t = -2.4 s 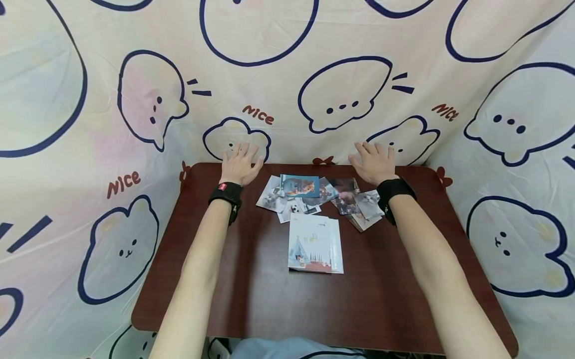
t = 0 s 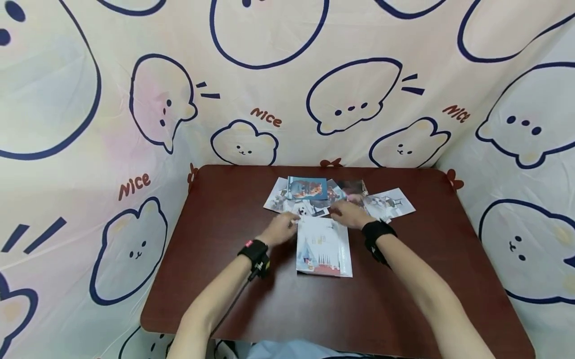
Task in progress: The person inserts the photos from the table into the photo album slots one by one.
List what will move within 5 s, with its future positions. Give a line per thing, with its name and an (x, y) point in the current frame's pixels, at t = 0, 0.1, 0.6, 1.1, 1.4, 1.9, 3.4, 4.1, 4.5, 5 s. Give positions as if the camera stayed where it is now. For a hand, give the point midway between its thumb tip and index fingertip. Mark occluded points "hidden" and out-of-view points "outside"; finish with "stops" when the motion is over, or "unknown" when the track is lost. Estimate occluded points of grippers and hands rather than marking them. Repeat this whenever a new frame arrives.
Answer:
white photo album: (323, 246) (324, 247) (323, 248) (322, 245) (321, 245) (307, 243) (305, 249) stops
left hand: (308, 220) (311, 228) (311, 234) (310, 226) (296, 220) (276, 217) (283, 226) (323, 245) (323, 246) (323, 241)
right hand: (341, 210) (340, 216) (340, 221) (335, 204) (313, 209) (319, 234) (327, 240) (339, 196) (335, 196) (339, 192)

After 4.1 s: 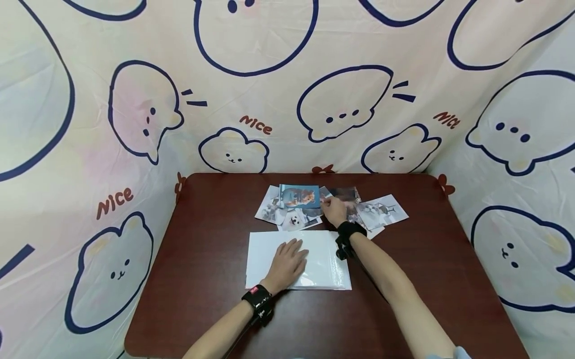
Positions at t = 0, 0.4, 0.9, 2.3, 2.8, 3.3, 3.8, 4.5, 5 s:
blue photo with orange animal: (299, 196) (299, 196) (304, 196) (316, 212) (310, 203) (310, 205) (312, 210) (309, 215) (308, 217)
right hand: (331, 203) (328, 204) (331, 199) (331, 216) (325, 209) (328, 214) stops

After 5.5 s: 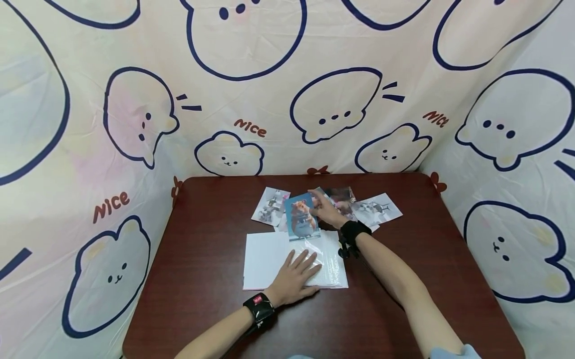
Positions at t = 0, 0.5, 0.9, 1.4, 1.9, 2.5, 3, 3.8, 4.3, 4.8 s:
blue photo with orange animal: (302, 216) (303, 232) (303, 236) (304, 245) (304, 248) (304, 253) hidden hidden hidden hidden
left hand: (329, 275) (329, 274) (330, 273) (329, 273) (329, 276) (323, 263) (275, 225) (263, 243) (261, 237) (264, 213)
right hand: (319, 200) (318, 215) (316, 216) (313, 222) (310, 228) (312, 225) (292, 235) (284, 270) (293, 262) (324, 261)

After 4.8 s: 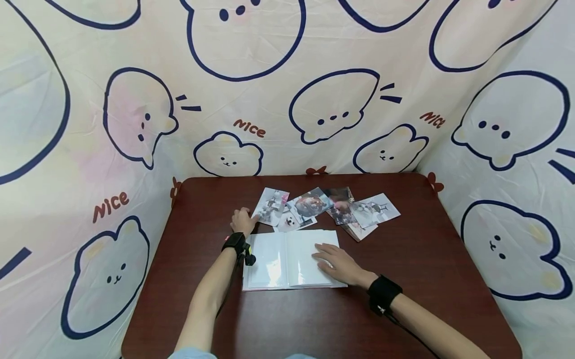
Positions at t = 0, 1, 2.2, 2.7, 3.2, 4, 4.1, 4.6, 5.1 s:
pale gray photo with pink spot: (270, 206) (269, 206) (284, 208) (294, 219) (302, 235) (303, 216) (306, 213) (307, 199) (301, 206)
left hand: (264, 214) (264, 215) (298, 223) (278, 208) (297, 233) (299, 224) (299, 226) (318, 245) (318, 247)
right hand: (324, 260) (326, 261) (312, 223) (323, 216) (323, 214) (326, 227) (328, 225) (326, 213) (323, 219)

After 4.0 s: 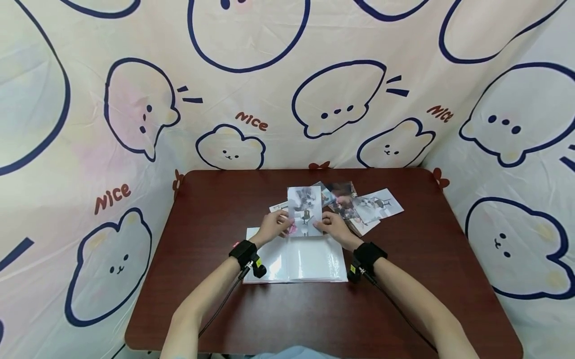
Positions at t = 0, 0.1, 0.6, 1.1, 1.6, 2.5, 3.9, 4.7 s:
pale gray photo with pink spot: (305, 211) (308, 208) (309, 194) (303, 201) (307, 204) (307, 206) (307, 206) (307, 211)
left hand: (301, 219) (301, 221) (320, 240) (319, 242) (319, 242) (319, 241) (318, 239) (328, 259)
right hand: (328, 223) (330, 220) (328, 208) (325, 214) (328, 216) (328, 218) (323, 212) (325, 194)

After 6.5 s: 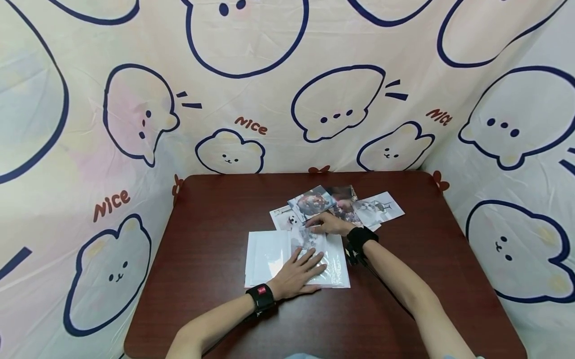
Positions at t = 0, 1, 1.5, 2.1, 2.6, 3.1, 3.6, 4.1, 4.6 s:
gray-blue portrait photo: (312, 202) (312, 202) (312, 202) (312, 202) (312, 202) (309, 202) (306, 203) (310, 201) (306, 225)
left hand: (332, 277) (284, 230) (265, 240) (265, 244) (300, 244) (315, 250) (315, 250) (307, 238) (292, 221)
right hand: (318, 229) (302, 237) (290, 271) (296, 258) (339, 204) (342, 202) (337, 203) (336, 192) (325, 204)

